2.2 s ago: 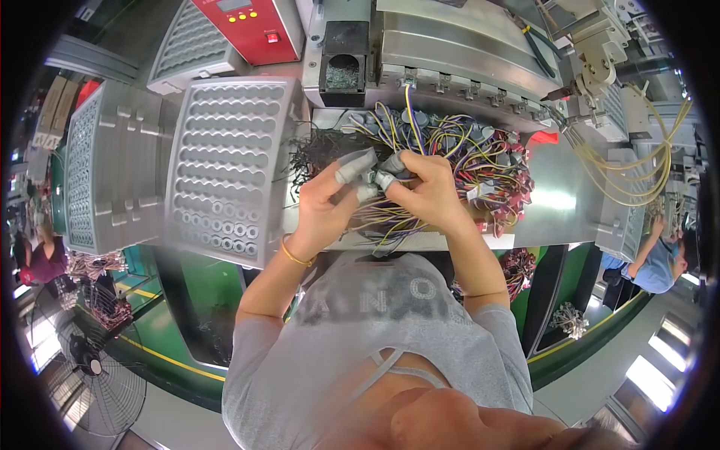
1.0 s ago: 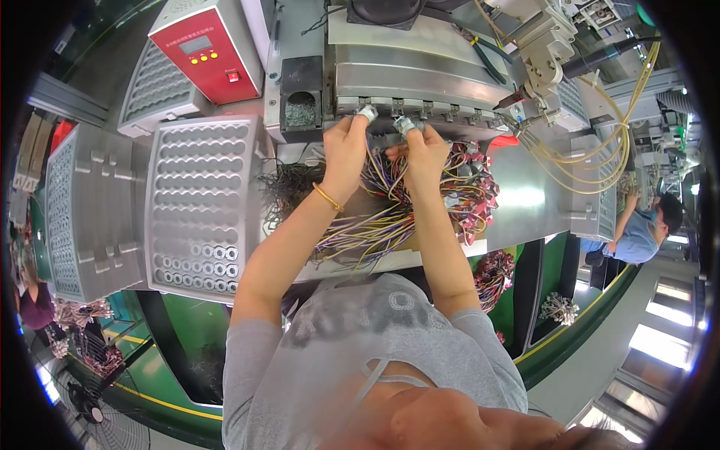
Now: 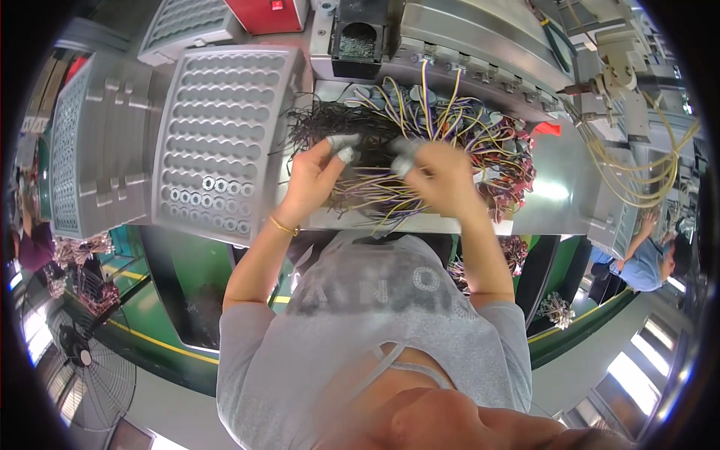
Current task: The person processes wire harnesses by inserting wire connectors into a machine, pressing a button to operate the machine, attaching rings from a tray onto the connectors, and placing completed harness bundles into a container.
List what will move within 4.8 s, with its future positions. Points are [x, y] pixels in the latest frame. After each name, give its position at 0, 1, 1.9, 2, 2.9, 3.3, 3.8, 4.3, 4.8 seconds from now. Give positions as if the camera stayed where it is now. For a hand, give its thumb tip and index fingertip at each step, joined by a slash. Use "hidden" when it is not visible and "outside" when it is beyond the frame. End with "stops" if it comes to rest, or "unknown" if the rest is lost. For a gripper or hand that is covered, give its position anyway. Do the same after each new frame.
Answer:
yellow and purple wire lead with connector: hidden [399, 148] [395, 158] [395, 158] [434, 141] [489, 109] [487, 100] stops
small round metal ring component: hidden [208, 155] [377, 155] [378, 155] [426, 133] [491, 93] [492, 75] stops
left hand: [345, 154]/[349, 139] [226, 160]/[212, 151] [371, 173]/[370, 134] [371, 174]/[372, 135] [408, 146]/[418, 120] [404, 146]/[411, 125] [394, 184]/[410, 170] [379, 163]/[401, 145] [368, 152]/[393, 140]
right hand: [403, 170]/[403, 150] [401, 150]/[396, 140] [395, 157]/[400, 154] [396, 158]/[400, 154] [432, 134]/[425, 119] [489, 101]/[484, 101] [504, 96]/[494, 107] [565, 94]/[568, 91] [563, 89]/[569, 85]

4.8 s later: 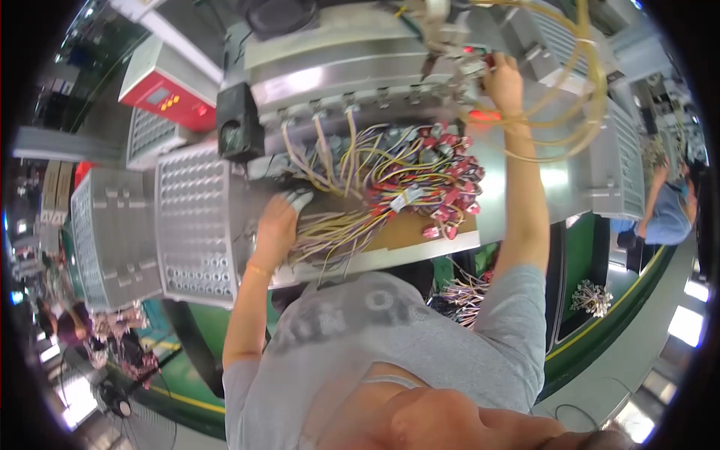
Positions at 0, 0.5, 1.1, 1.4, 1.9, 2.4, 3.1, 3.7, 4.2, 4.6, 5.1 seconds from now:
yellow and purple wire lead with connector: hidden hidden hidden [295, 220] [288, 215] [287, 218] [292, 220] [392, 135] [386, 127] stops
small round metal ring component: hidden hidden hidden hidden hidden [264, 223] [282, 219] [392, 117] [386, 99] stops
left hand: [294, 211]/[309, 194] [298, 185]/[301, 182] [275, 222]/[272, 199] [270, 238]/[273, 219] [212, 259]/[199, 256] [277, 231]/[271, 204] [288, 219]/[291, 203] [329, 222]/[326, 200] [330, 237]/[339, 224] [300, 223]/[311, 199] [281, 204]/[292, 182]
right hand: [486, 65]/[492, 57] [457, 150]/[456, 134] [345, 219]/[335, 198] [324, 223]/[312, 203] [320, 211]/[313, 201] [309, 218]/[307, 211] [307, 223]/[312, 219] [414, 120]/[408, 124] [417, 108]/[413, 119] [489, 98]/[490, 83] [374, 206]/[369, 187]

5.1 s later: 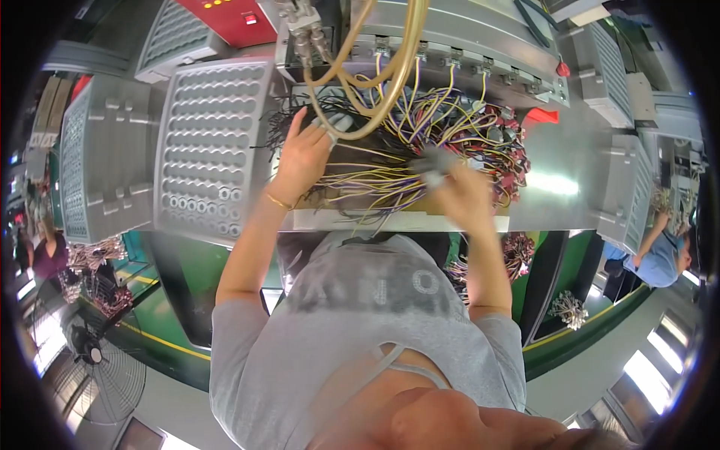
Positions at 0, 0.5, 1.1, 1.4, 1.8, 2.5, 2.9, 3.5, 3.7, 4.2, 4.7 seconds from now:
yellow and purple wire lead with connector: [362, 150] [358, 160] [417, 169] [412, 158] [384, 155] [388, 172] [411, 166] [441, 161] [445, 163] [497, 139] hidden
small round metal ring component: hidden hidden hidden hidden [211, 182] [374, 172] [397, 164] [439, 149] [445, 153] [503, 130] hidden
left hand: [323, 144]/[343, 123] [313, 161]/[332, 139] [281, 163]/[277, 142] [229, 196]/[218, 189] [224, 186]/[214, 173] [370, 184]/[371, 150] [383, 178]/[389, 159] [419, 152]/[430, 140] [431, 147]/[440, 133] [431, 172]/[442, 153] [382, 169]/[387, 138]
right hand: [439, 170]/[439, 149] [378, 176]/[369, 148] [415, 173]/[413, 156] [410, 163]/[404, 149] [389, 162]/[381, 151] [392, 172]/[400, 171] [461, 148]/[465, 151] [554, 113]/[559, 104] [465, 169]/[462, 148] [501, 133]/[495, 123] [518, 102]/[510, 99]

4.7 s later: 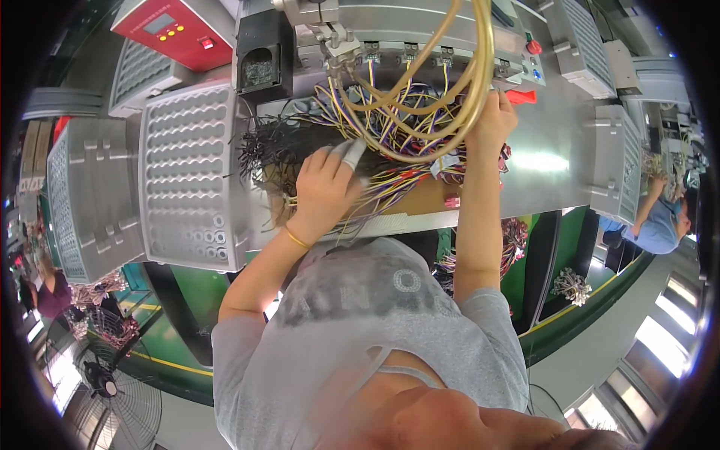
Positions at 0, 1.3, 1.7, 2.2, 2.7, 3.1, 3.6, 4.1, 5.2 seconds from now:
yellow and purple wire lead with connector: hidden hidden hidden [308, 190] [390, 192] [320, 186] [341, 190] [349, 194] [505, 111]
small round metal ring component: hidden hidden hidden hidden hidden [218, 200] [322, 189] [334, 195] [511, 98]
left hand: [353, 176]/[353, 145] [295, 182]/[310, 162] [259, 175]/[265, 153] [283, 200]/[280, 180] [214, 225]/[205, 220] [221, 208]/[216, 193] [323, 206]/[317, 168] [331, 209]/[330, 174] [411, 196]/[422, 172]
right hand: [488, 87]/[479, 85] [336, 173]/[338, 166] [349, 208]/[335, 193] [320, 191]/[312, 179] [388, 201]/[384, 190] [341, 199]/[334, 186] [346, 189]/[348, 186] [352, 192]/[360, 192] [517, 103]/[511, 103]

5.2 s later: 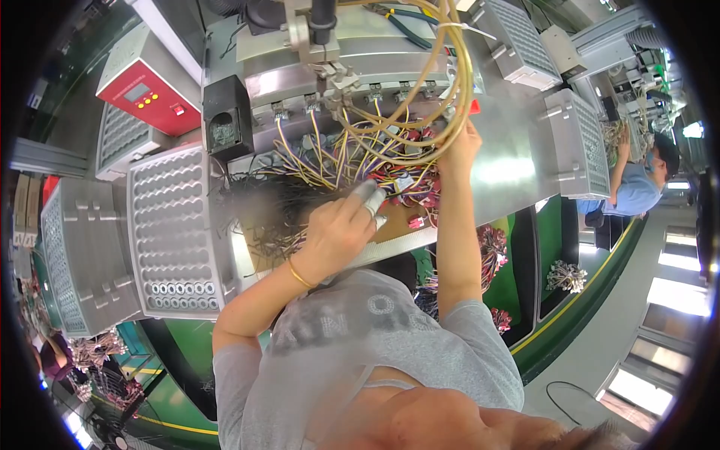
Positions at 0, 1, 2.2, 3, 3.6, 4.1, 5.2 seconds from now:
yellow and purple wire lead with connector: [446, 126] [418, 120] [417, 125] [420, 115] [416, 122] [378, 118] [378, 118]
small round metal ring component: [449, 112] [414, 101] [413, 111] [415, 92] [409, 100] [372, 93] [372, 93]
left hand: [370, 221]/[375, 198] [339, 227]/[348, 212] [359, 227]/[354, 212] [320, 225]/[323, 207] [297, 235]/[304, 217] [261, 198]/[274, 181] [153, 287]/[144, 290]
right hand: [455, 116]/[450, 117] [414, 106]/[417, 123] [416, 122]/[418, 130] [424, 101]/[417, 113] [415, 116]/[413, 114] [302, 220]/[301, 214] [258, 223]/[258, 215]

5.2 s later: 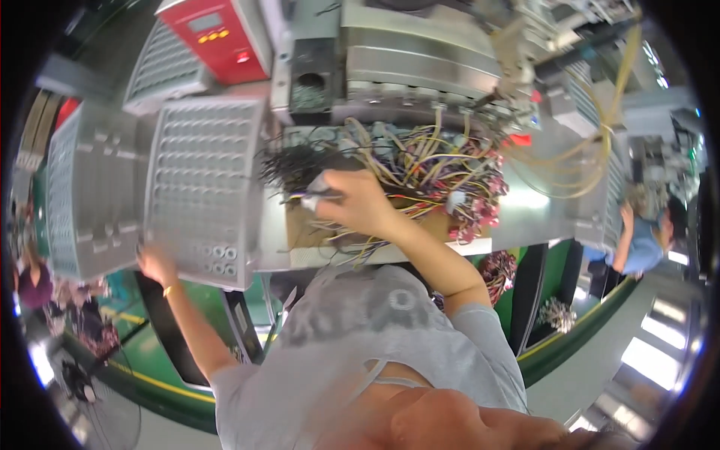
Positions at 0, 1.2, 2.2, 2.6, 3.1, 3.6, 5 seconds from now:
yellow and purple wire lead with connector: [314, 196] [334, 201] [393, 130] [378, 124] stops
yellow and purple wire lead with connector: hidden hidden hidden [352, 204] [338, 183] [339, 181] [369, 190]
small round metal ring component: hidden [322, 199] [387, 112] [380, 96] stops
small round metal ring component: hidden hidden hidden hidden hidden [166, 247] [359, 185]
left hand: [164, 232]/[153, 233] [320, 208]/[319, 180] [360, 213]/[369, 202] [329, 202]/[331, 185] [240, 189]/[235, 169] [172, 239]/[163, 243] [350, 185]/[360, 163]
right hand: [320, 198]/[322, 190] [343, 200]/[343, 198] [394, 115]/[387, 116] [391, 152]/[394, 140] [350, 199]/[345, 188] [350, 188]/[354, 181] [364, 188]/[362, 185]

